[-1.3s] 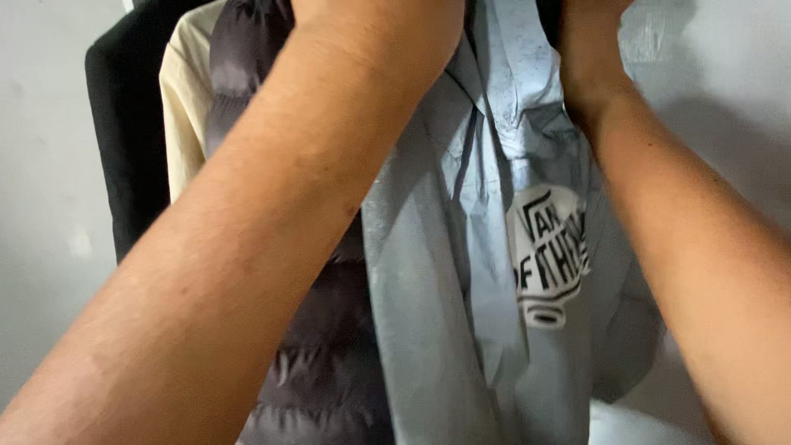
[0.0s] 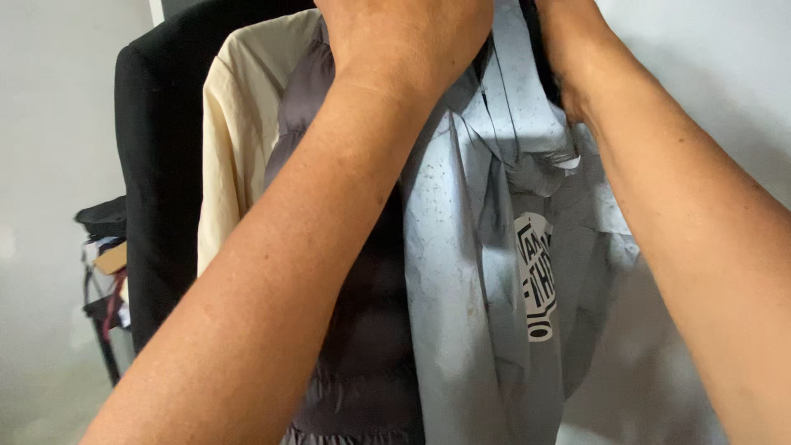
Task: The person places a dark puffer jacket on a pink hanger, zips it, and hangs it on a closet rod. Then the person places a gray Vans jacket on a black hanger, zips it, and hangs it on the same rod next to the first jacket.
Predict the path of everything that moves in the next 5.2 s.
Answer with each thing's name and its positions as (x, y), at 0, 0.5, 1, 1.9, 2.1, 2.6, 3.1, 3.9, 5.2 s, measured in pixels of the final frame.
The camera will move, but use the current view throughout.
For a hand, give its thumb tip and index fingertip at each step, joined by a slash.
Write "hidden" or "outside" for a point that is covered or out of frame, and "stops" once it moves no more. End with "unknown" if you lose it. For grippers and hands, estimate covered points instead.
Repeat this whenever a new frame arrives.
gray Vans jacket on black hanger: (501, 247) (424, 200) (379, 178) (410, 128) (447, 106) (605, 98) (741, 103) (790, 88) (619, 130)
dark puffer jacket on pink hanger: hidden (322, 240) (346, 205) (434, 179) (475, 168) (591, 156) (667, 147) (683, 139) (756, 171)
right hand: (513, 49)/(504, 15) (430, 36)/(419, 6) (404, 34)/(395, 9) (555, 33)/(539, 4) (627, 11)/outside outside outside outside outside

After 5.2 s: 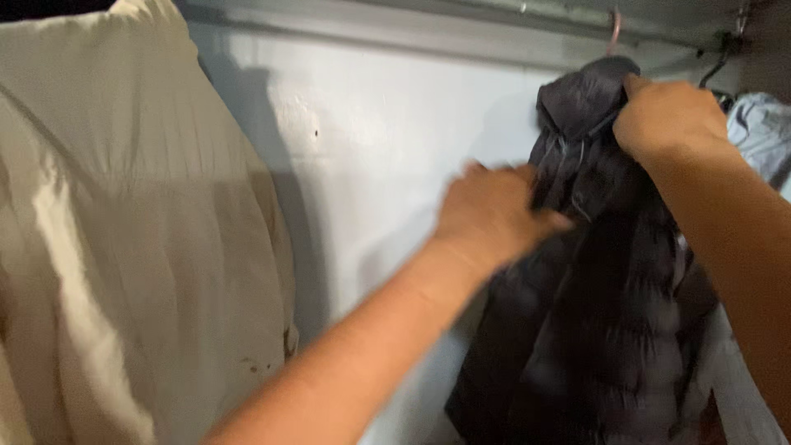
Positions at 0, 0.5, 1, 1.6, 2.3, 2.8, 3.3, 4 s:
dark puffer jacket on pink hanger: (593, 272) (561, 263) (551, 265) (592, 244) (659, 321) (632, 402) outside outside
left hand: (567, 227)/(528, 187) (243, 116)/(243, 63) (289, 146)/(293, 88) (675, 286)/(599, 193) (667, 203)/(607, 118) (650, 281)/(592, 194) (723, 341)/(645, 241) (701, 426)/(679, 311)
right hand: (647, 116)/(635, 77) (590, 133)/(592, 100) (613, 133)/(600, 101) (681, 100)/(674, 74) (744, 125)/(727, 70) (742, 211)/(706, 165) outside/(790, 242) outside

